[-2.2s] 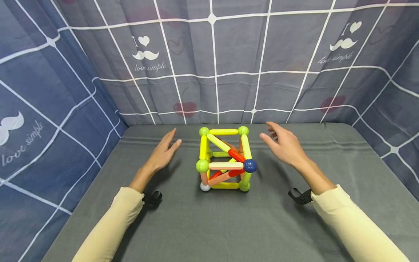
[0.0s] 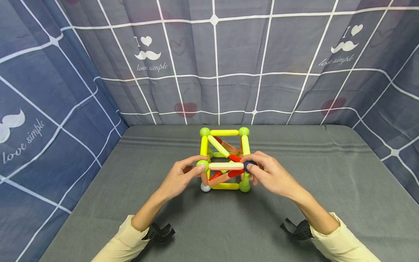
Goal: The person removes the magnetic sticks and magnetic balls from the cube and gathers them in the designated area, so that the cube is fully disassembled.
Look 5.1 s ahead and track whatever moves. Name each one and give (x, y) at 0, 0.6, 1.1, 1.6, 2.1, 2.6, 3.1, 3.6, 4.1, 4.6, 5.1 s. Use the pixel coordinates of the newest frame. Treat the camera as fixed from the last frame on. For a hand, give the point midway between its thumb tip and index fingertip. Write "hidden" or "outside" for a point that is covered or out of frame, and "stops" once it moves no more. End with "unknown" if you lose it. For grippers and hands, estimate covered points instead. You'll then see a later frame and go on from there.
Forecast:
dark blue magnetic ball: (250, 167) (254, 166) (258, 167) (267, 171) (280, 178) (282, 189) (280, 195) (282, 186) (280, 183) (274, 161) (270, 159)
short red magnetic stick: (236, 158) (240, 158) (243, 157) (257, 157) (270, 169) (274, 183) (275, 192) (272, 191) (269, 185) stops
right hand: (243, 168) (248, 164) (252, 165) (262, 169) (273, 175) (274, 188) (273, 197) (276, 185) (276, 182) (271, 160) (269, 158)

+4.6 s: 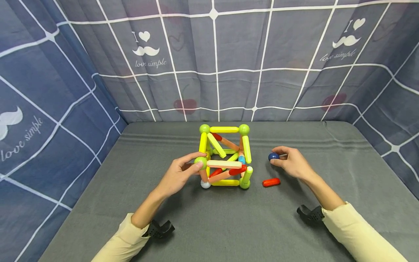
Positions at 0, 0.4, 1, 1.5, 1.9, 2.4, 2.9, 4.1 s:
right hand: (271, 157) (269, 155) (271, 165) (269, 184) (271, 182) (273, 179) (258, 154) (249, 143)

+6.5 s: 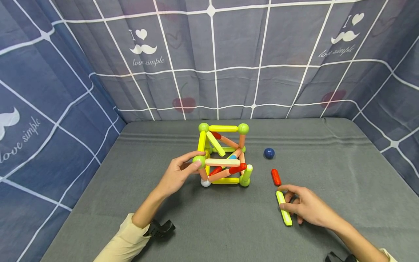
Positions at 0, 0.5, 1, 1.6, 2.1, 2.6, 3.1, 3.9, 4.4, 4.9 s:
long lime green magnetic stick: (247, 173) (247, 173) (246, 173) (248, 170) (251, 168) (264, 174) (280, 185) (291, 207) stops
right hand: (277, 200) (274, 192) (244, 177) (243, 176) (246, 175) (260, 172) (276, 179) (288, 198) (287, 195) (255, 177)

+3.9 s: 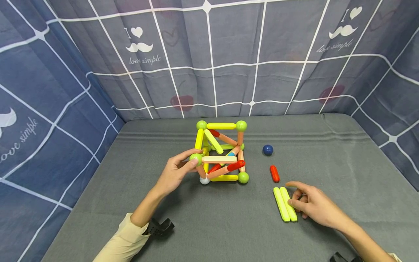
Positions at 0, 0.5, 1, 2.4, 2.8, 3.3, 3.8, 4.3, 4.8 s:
short red magnetic stick: (274, 173) (274, 173) (274, 173) (274, 173) (274, 173) (271, 173) (261, 175) stops
short red magnetic stick: (236, 165) (236, 165) (236, 165) (263, 170) (280, 168) (277, 173) (269, 173) stops
right hand: (286, 195) (285, 192) (253, 175) (260, 165) (278, 163) (278, 169) (276, 171) (267, 168) (233, 162)

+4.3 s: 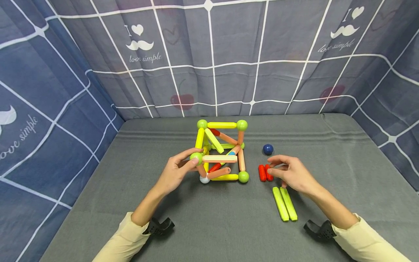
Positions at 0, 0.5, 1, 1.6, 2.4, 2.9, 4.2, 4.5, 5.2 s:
short light blue magnetic stick: (232, 154) (232, 154) (232, 154) (237, 154) (252, 153) (273, 157) (276, 173) stops
right hand: (267, 167) (233, 161) (226, 159) (233, 157) (247, 158) (269, 160) (274, 169) (266, 165) (223, 163)

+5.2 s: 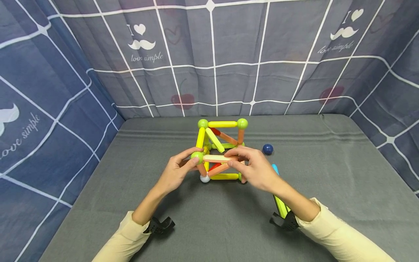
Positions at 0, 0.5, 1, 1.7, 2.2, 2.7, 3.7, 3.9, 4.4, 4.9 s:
long peach magnetic stick: (220, 159) (218, 163) (218, 168) (236, 172) (261, 173) (286, 180) (293, 198) stops
right hand: (224, 162) (223, 168) (221, 174) (238, 176) (258, 172) (284, 177) (287, 185) (275, 173) (236, 152) (240, 156)

